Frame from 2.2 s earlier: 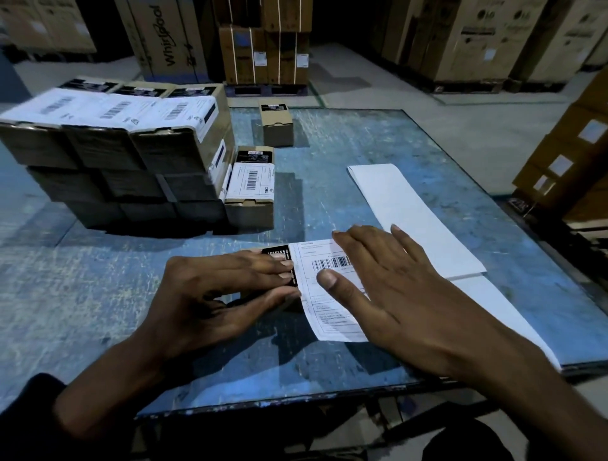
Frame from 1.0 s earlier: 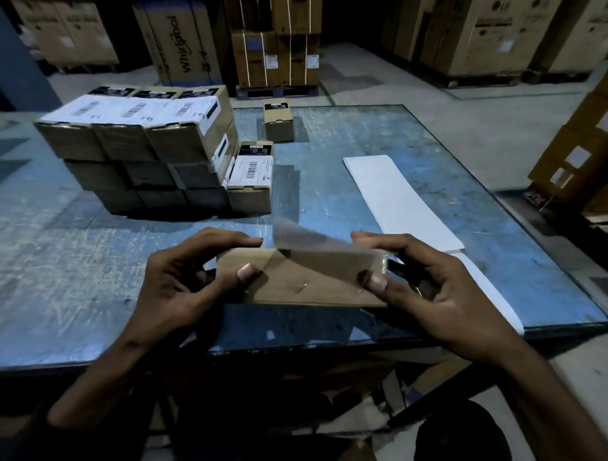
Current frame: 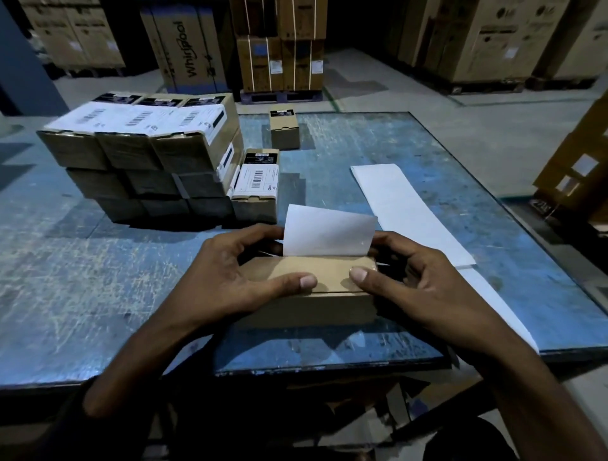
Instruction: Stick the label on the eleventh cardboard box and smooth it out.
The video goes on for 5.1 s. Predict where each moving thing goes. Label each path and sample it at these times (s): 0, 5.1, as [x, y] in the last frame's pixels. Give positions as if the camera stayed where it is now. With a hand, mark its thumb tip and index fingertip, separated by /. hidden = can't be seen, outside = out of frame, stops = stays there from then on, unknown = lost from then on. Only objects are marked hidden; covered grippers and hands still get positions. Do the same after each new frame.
small cardboard box with white shipping label: [304, 287] [306, 300]
right hand: [358, 273]/[346, 244] [319, 341]/[332, 223]

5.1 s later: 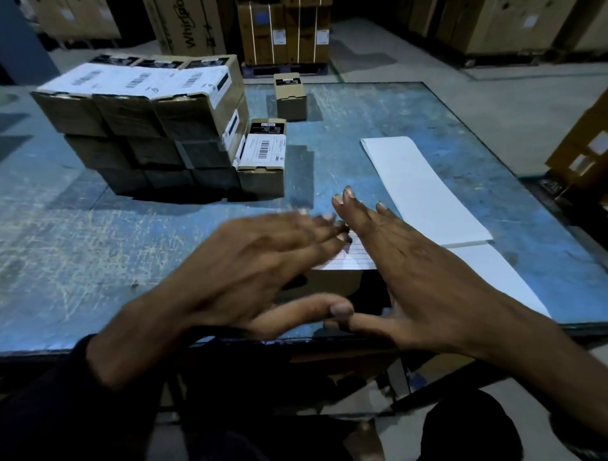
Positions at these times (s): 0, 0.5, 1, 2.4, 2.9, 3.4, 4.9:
right hand: [331, 311]/[346, 191] [326, 307]/[333, 208] [313, 300]/[349, 232] [384, 237]/[364, 220] unknown

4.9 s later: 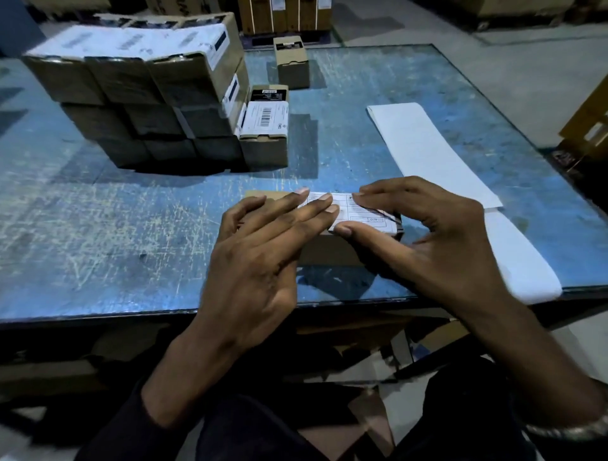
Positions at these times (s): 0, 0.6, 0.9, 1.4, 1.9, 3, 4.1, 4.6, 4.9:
small cardboard box with white shipping label: [323, 230] [321, 226] [321, 228] [321, 227] [318, 229] [321, 207] [319, 218] stops
left hand: [283, 251]/[329, 206] [288, 233]/[302, 211] [291, 231]/[301, 211] [295, 227]/[293, 215] [286, 229]/[297, 209] [287, 223]/[263, 160] [304, 235]/[290, 203] unknown
right hand: [352, 228]/[363, 197] [348, 236]/[365, 201] [336, 234]/[360, 202] [336, 202]/[334, 166] [359, 224]/[368, 186] [394, 235]/[382, 180] [320, 235]/[317, 204] unknown

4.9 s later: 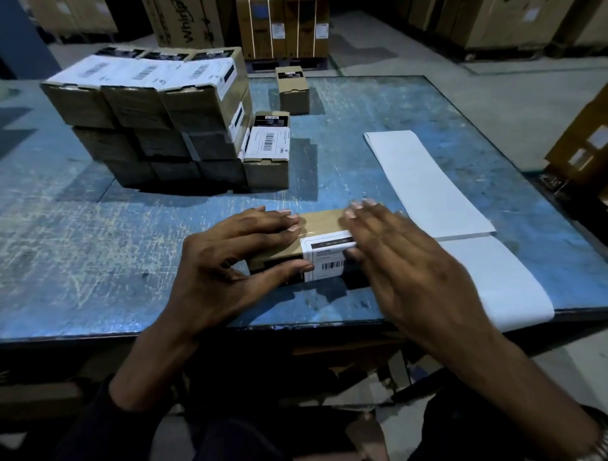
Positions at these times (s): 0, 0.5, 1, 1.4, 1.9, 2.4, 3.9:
small cardboard box with white shipping label: [318, 238] [318, 239] [320, 221] [311, 171] [285, 101] [268, 109] [261, 117]

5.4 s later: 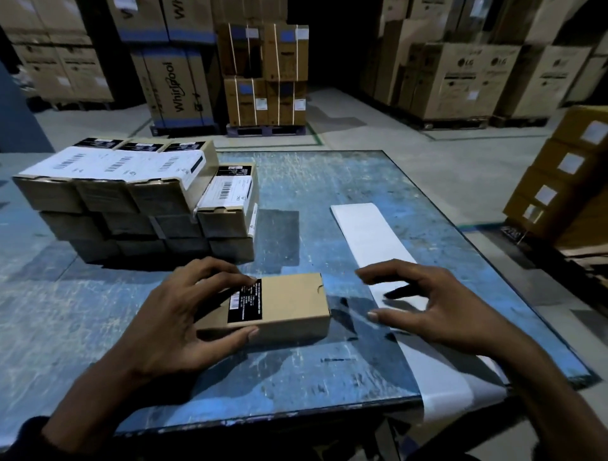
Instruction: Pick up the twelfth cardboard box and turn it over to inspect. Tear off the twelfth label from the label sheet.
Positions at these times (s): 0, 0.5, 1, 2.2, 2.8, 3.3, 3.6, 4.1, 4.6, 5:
small cardboard box with black sticker: [266, 306] [290, 307] [261, 307] stops
long white folded label sheet: [399, 290] [399, 297] [412, 314] [385, 269] [394, 283] [407, 303] [414, 311] [415, 304] [410, 301] [415, 306]
white barcode shipping label: hidden hidden hidden [420, 347] [420, 347] [420, 347] [422, 360] [424, 355] [422, 349] [411, 345]
left hand: [252, 328]/[253, 285] [321, 329]/[311, 301] [362, 358]/[363, 332] [421, 345]/[416, 330] [427, 372]/[409, 358] [391, 433]/[392, 429] [412, 441]/[410, 423] [399, 422]/[409, 417] [401, 426]/[408, 423] [412, 431]/[402, 420]
right hand: [372, 312]/[361, 273] [416, 318]/[397, 288] [431, 285]/[415, 289] [367, 187]/[369, 186] [421, 323]/[416, 317] [424, 391]/[413, 380] [422, 422]/[412, 392] [418, 414]/[410, 401] [415, 398]/[415, 399] [430, 355]/[432, 364]

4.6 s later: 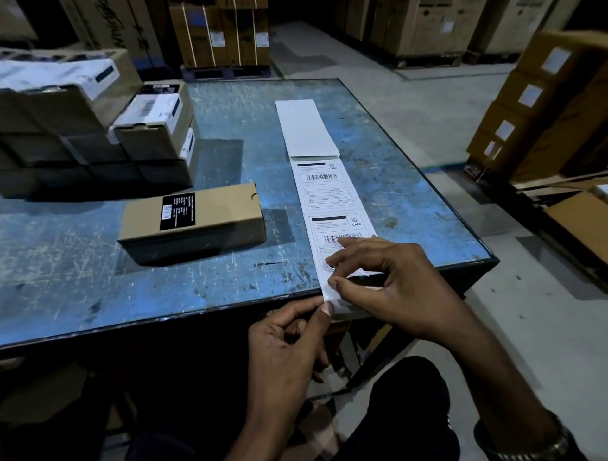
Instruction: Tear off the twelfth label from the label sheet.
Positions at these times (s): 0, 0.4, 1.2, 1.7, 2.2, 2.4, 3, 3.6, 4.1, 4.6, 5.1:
long white folded label sheet: [328, 197] [326, 195] [324, 192] [326, 192] [326, 182] [334, 185] [336, 186] [341, 195] [343, 197] [324, 196] [324, 196]
white barcode shipping label: [350, 249] [342, 248] [347, 243] [366, 234] [376, 223] [379, 222] [388, 219] [426, 194] [455, 185] [317, 174] [237, 202]
left hand: [323, 308]/[329, 304] [325, 304]/[318, 298] [338, 269]/[331, 275] [341, 265]/[333, 270] [346, 242]/[343, 187] [355, 244]/[324, 157] [362, 249]/[322, 169] [362, 247]/[332, 204] [363, 251]/[336, 216] [269, 148]/[291, 180] [186, 176]/[183, 192]
right hand: [336, 284]/[335, 284] [352, 250]/[352, 255] [367, 233]/[365, 231] [393, 207]/[392, 210] [389, 192]/[388, 195] [395, 192]/[393, 194] [424, 190]/[423, 194] [482, 171]/[477, 177] [490, 162]/[489, 167] [365, 179]/[369, 169] [222, 256]/[236, 238]

